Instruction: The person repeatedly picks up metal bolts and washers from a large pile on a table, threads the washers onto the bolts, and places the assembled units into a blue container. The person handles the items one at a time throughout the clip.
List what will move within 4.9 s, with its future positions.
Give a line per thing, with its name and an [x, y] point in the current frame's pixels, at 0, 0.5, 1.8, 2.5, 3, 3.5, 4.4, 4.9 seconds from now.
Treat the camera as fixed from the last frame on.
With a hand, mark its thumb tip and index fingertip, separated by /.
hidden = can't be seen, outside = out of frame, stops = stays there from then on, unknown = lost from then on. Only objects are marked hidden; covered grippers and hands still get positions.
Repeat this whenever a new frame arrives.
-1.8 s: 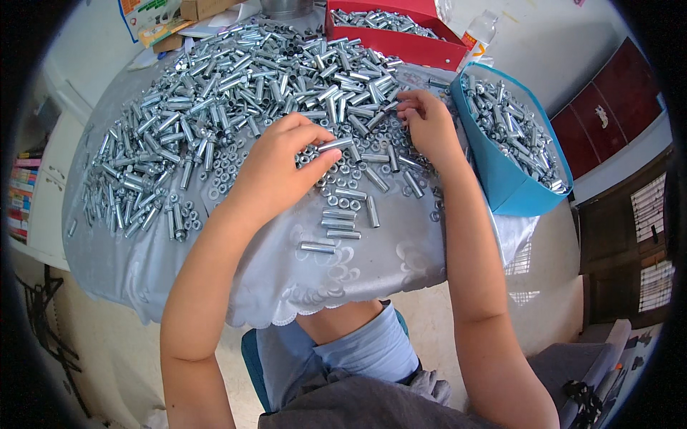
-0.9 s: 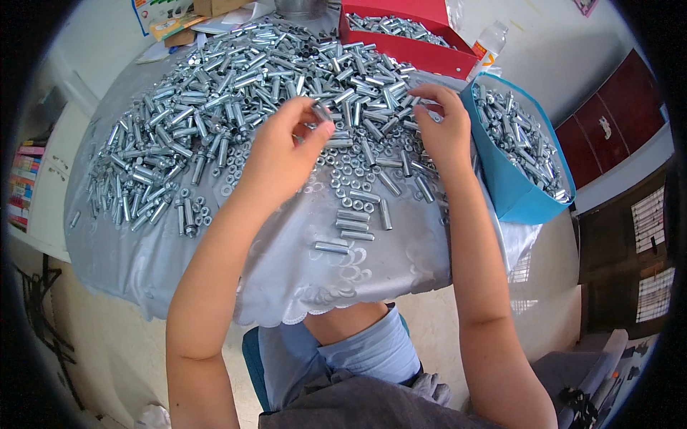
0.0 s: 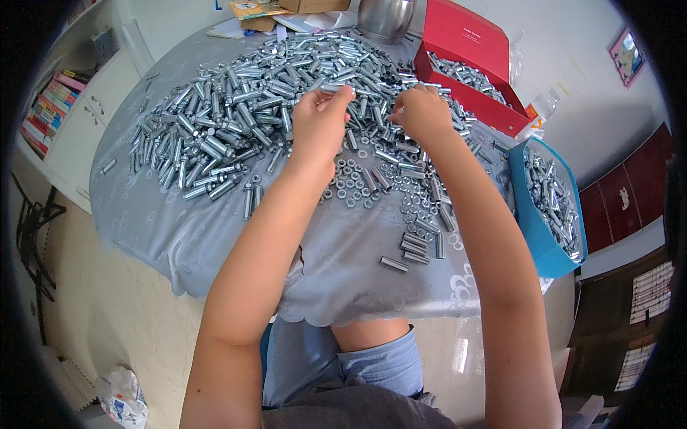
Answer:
silver metal sleeve: [335, 89] [353, 96] [414, 164] [403, 131] [402, 145] [399, 143] [400, 144] [404, 149]
silver threaded bolt: hidden [398, 121] [425, 160] [404, 138] [403, 150] [400, 147] [401, 148] [405, 154]
flat metal washer: hidden hidden hidden hidden hidden hidden [451, 184] [427, 177]
left hand: [350, 87]/[349, 96] [370, 96]/[367, 102] [419, 177]/[409, 162] [410, 139]/[407, 117] [405, 131]/[407, 121] [400, 130]/[401, 121] [401, 131]/[403, 124] [403, 136]/[404, 133]
right hand: [395, 119]/[402, 111] [402, 116]/[405, 107] [437, 155]/[429, 152] [479, 145]/[479, 144] [462, 181]/[462, 176] [457, 192]/[464, 183] [453, 190]/[458, 186] [430, 183]/[436, 179]

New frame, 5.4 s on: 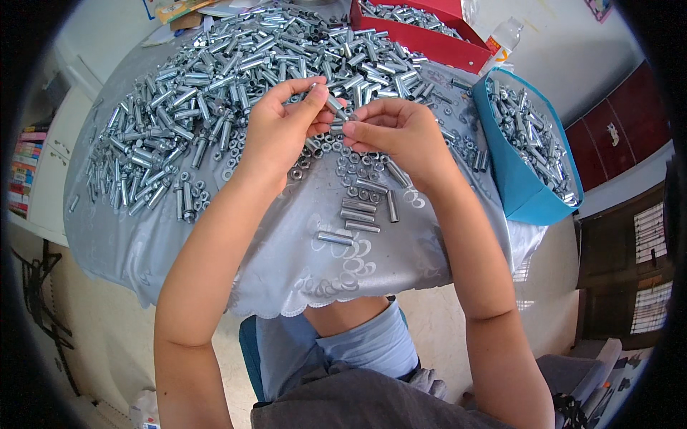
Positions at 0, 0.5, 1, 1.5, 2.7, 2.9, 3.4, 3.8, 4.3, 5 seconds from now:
silver metal sleeve: [333, 103] [330, 97] [336, 94] [337, 99] [292, 92] [294, 92] [302, 99] [306, 102] [311, 106] [334, 118]
silver threaded bolt: [336, 106] [333, 100] [339, 95] [341, 98] [296, 88] [299, 88] [306, 95] [311, 98] [316, 103] [340, 117]
flat metal washer: [350, 119] [349, 112] [355, 103] [352, 97] [301, 83] [303, 84] [311, 92] [316, 96] [322, 101] [344, 118]
left hand: [322, 88]/[324, 82] [323, 82]/[319, 73] [323, 82]/[321, 83] [323, 90]/[336, 105] [295, 71]/[281, 117] [297, 71]/[281, 116] [304, 78]/[288, 121] unknown
right hand: [352, 126]/[353, 122] [354, 119]/[352, 115] [359, 110]/[358, 107] [366, 103]/[365, 98] [358, 147]/[356, 138] [365, 163]/[361, 150] [375, 158]/[378, 146] [376, 161]/[380, 150] [379, 148]/[377, 140] [364, 102]/[349, 104]

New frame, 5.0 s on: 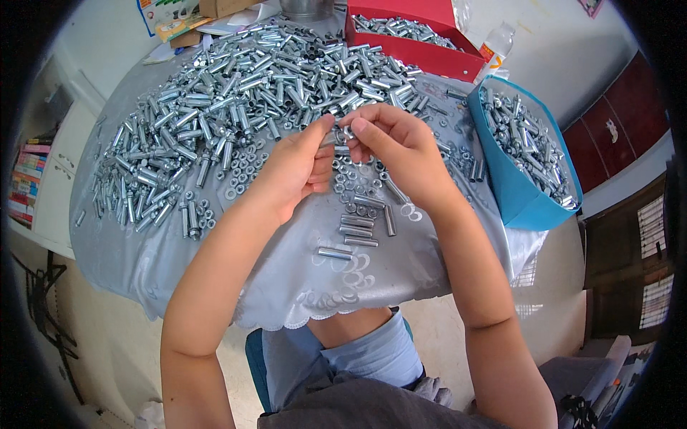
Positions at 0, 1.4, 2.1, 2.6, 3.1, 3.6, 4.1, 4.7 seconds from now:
right hand: [357, 122]/[344, 123] [349, 159]/[354, 126] [357, 154]/[357, 131] [354, 151]/[356, 131] [348, 149]/[349, 131] [347, 157]/[357, 146] [351, 150]/[360, 122] [351, 152]/[360, 132]

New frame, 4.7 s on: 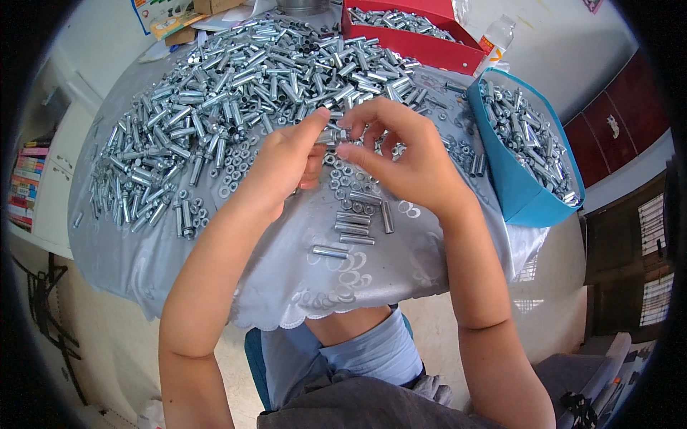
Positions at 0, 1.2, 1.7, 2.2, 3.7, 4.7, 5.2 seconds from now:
silver metal sleeve: hidden hidden hidden hidden hidden [332, 124] [324, 111]
silver threaded bolt: hidden hidden hidden hidden hidden [407, 82] [339, 129]
left hand: [325, 108]/[307, 151] [327, 108]/[307, 152] [316, 115]/[314, 155] [301, 139]/[313, 125] [293, 134]/[299, 136] [325, 128]/[326, 102] [317, 113]/[315, 90]
right hand: [346, 146]/[355, 126] [347, 155]/[355, 136] [424, 83]/[399, 91] [405, 86]/[388, 103] [425, 113]/[446, 96] [401, 87]/[400, 90] [344, 137]/[339, 135]

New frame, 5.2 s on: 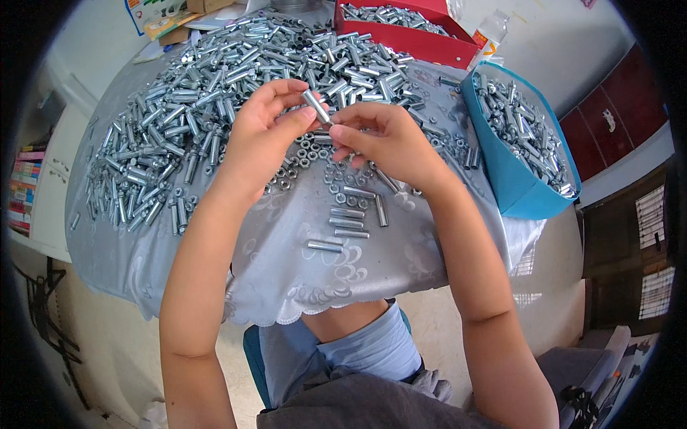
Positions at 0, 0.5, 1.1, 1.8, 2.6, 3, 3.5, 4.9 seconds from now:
silver metal sleeve: [316, 106] [347, 124] [340, 124] [304, 99] [308, 99] stops
silver threaded bolt: [331, 124] [345, 129] [344, 123] [320, 95] [322, 95] stops
left hand: [308, 109]/[307, 86] [338, 142]/[341, 114] [331, 128]/[333, 122] [284, 91]/[287, 124] [289, 89]/[287, 130] [288, 88]/[288, 126] stops
right hand: [336, 132]/[331, 130] [335, 133]/[329, 114] [353, 103]/[336, 122] [369, 155]/[366, 143] [373, 171]/[368, 156] [371, 167]/[366, 153] [362, 172]/[363, 155] [365, 163]/[366, 156]

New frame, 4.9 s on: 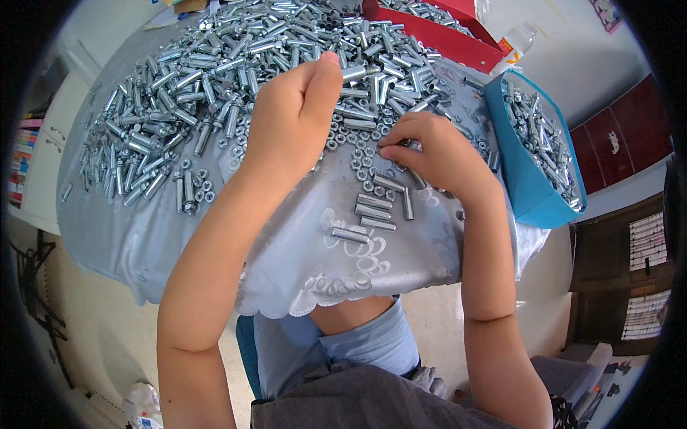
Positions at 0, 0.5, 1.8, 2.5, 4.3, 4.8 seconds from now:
silver metal sleeve: [353, 74] [350, 73] [370, 96] [368, 97] [367, 98] [354, 103]
silver threaded bolt: [368, 71] [365, 71] [386, 97] [384, 98] [383, 95] [365, 101]
flat metal washer: hidden [384, 148] [395, 98] [389, 97] [392, 92] [370, 100]
left hand: [333, 58]/[320, 102] [330, 57]/[319, 101] [351, 76]/[338, 120] [355, 78]/[337, 117] [352, 76]/[329, 123] [351, 84]/[329, 123]
right hand: [392, 153]/[392, 146] [393, 157]/[393, 144] [399, 108]/[398, 100] [397, 110]/[394, 88] [405, 98]/[399, 79] [384, 117]/[385, 85]

